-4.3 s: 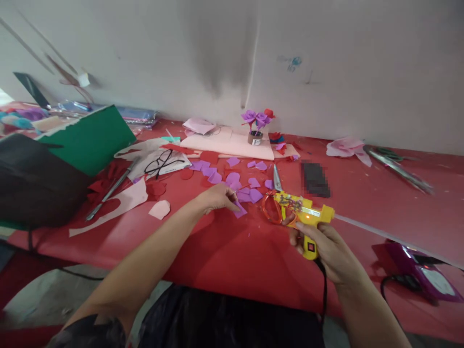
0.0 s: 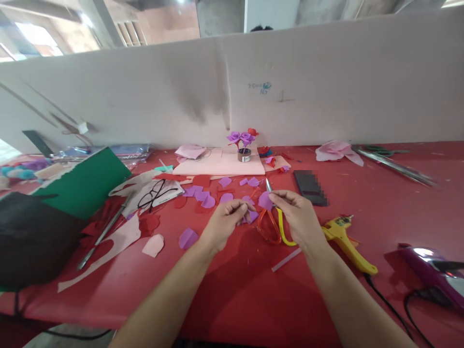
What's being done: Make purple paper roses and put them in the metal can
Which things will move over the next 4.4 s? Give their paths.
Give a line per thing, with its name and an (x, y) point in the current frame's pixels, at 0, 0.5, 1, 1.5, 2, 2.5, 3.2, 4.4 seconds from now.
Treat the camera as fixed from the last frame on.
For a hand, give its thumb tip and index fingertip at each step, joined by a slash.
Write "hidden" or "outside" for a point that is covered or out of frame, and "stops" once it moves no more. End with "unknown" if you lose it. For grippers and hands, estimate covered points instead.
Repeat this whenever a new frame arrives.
left hand: (250, 204)/(253, 212) (258, 210)/(254, 207) (256, 209)/(252, 207) (254, 208)/(253, 208) (256, 210)/(254, 209) (253, 209)/(252, 213) (253, 207)/(252, 212) (255, 212)/(254, 213)
right hand: (269, 194)/(270, 193) (267, 196)/(268, 194) (265, 197)/(266, 195) (266, 197)/(267, 196) (263, 200)/(268, 194) (261, 202)/(266, 196) (261, 201)/(264, 200) (257, 206)/(262, 194)

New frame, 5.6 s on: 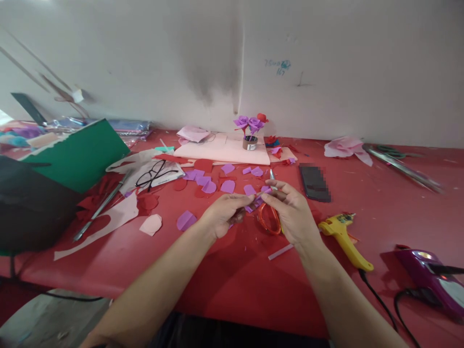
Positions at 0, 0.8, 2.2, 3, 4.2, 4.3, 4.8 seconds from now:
left hand: (259, 196)/(258, 205) (261, 201)/(257, 205) (266, 209)/(264, 210) (262, 203)/(256, 201) (263, 205)/(258, 201) (264, 204)/(260, 202) (261, 203)/(256, 200)
right hand: (262, 195)/(268, 183) (263, 194)/(267, 181) (264, 198)/(266, 177) (264, 196)/(263, 192) (264, 199)/(263, 195) stops

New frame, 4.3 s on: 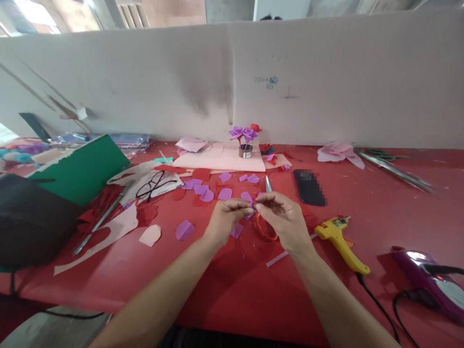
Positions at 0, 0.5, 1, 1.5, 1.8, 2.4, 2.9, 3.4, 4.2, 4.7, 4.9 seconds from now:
thin red stem stick: (252, 207) (251, 205) (251, 207) (248, 208) (251, 205) (252, 205) (255, 203) (245, 199) (244, 197) (245, 200) (249, 204)
purple paper petal: (254, 204) (253, 203) (253, 204) (252, 203) (256, 199) (257, 199) (259, 196) (244, 190) (245, 187) (249, 193) (253, 198)
left hand: (258, 211)/(254, 209) (256, 209)/(251, 207) (255, 208)/(252, 208) (257, 208)/(256, 211) (258, 211)/(256, 210) (257, 209)/(254, 208) (257, 207)/(259, 207) (248, 201)/(245, 200) (249, 199)/(247, 201) (249, 202)/(249, 203) (250, 204)/(251, 205)
right hand: (257, 206)/(256, 203) (257, 206)/(256, 203) (257, 206)/(257, 204) (251, 207)/(250, 207) (254, 205)/(250, 205) (254, 204)/(251, 202) (256, 202)/(250, 201) (251, 205)/(248, 200) (245, 212)/(241, 211) (257, 204)/(254, 200) (257, 204)/(255, 198)

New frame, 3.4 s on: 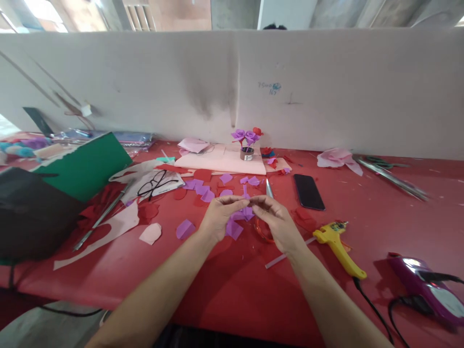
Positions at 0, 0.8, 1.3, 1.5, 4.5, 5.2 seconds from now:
purple paper petal: (245, 192) (246, 189) (250, 195) (254, 200) (264, 198) (256, 199)
left hand: (249, 203)/(246, 202) (250, 201)/(248, 202) (250, 204)/(250, 205) (251, 206)/(252, 207) (242, 211)/(241, 199) (254, 208)/(252, 212)
right hand: (252, 207)/(249, 202) (246, 213)/(242, 212) (257, 206)/(255, 202) (258, 206)/(256, 200) (256, 205)/(256, 203) (257, 204)/(257, 199)

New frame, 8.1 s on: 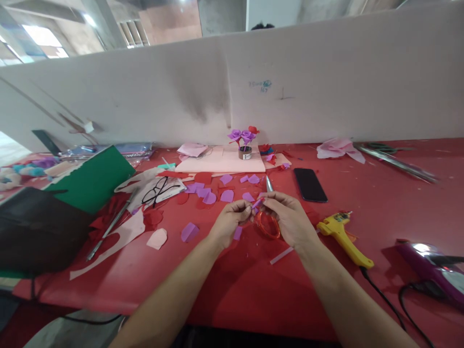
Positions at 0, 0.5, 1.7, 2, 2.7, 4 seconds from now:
thin red stem stick: (252, 206) (252, 206) (250, 203) (249, 202) (237, 194) (221, 186)
purple paper petal: (258, 203) (257, 204) (253, 201) (253, 200) (238, 187) (224, 179)
left hand: (255, 209)/(252, 215) (254, 212)/(248, 216) (251, 206)/(249, 210) (251, 205)/(248, 210) (241, 197)/(238, 201) (225, 191)/(223, 195)
right hand: (262, 200)/(260, 198) (261, 202)/(260, 200) (258, 202)/(260, 204) (260, 202)/(260, 200) (267, 206)/(266, 209) (248, 221)/(243, 220)

